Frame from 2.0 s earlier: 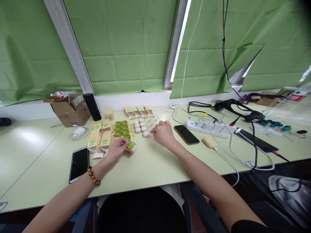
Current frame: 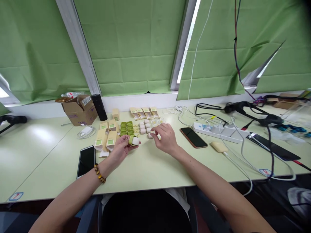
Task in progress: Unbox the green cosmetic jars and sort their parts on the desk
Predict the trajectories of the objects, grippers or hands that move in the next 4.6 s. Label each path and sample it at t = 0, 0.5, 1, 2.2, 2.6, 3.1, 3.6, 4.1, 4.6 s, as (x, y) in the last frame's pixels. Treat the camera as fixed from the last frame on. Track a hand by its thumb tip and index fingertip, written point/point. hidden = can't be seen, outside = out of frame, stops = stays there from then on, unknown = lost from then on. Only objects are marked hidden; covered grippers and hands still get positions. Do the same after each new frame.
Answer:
white inner jar: (136, 141) (134, 138) (138, 134) (137, 140) (137, 141) (136, 141) (137, 140) (140, 138) (145, 129)
left hand: (132, 137)/(129, 139) (130, 136)/(127, 136) (133, 138)/(130, 132) (135, 143)/(136, 134) (134, 143)/(137, 135) (132, 143)/(136, 136) (134, 142)/(136, 135) (135, 143)/(135, 135) (133, 141)/(133, 133)
right hand: (152, 133)/(151, 133) (133, 143)/(136, 137) (139, 137)/(138, 131) (139, 143)/(136, 138) (139, 143)/(136, 139) (139, 143)/(134, 139) (138, 142)/(135, 136) (140, 140)/(137, 134) (146, 131)/(145, 128)

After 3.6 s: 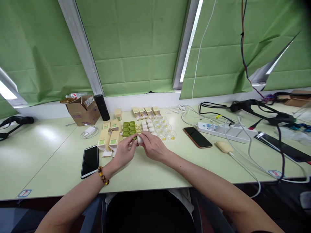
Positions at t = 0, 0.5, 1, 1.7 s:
white inner jar: (139, 140) (142, 138) (147, 129) (156, 125)
right hand: (141, 142)/(137, 136) (143, 140)/(140, 134) (149, 131)/(147, 128) (157, 124)/(153, 122)

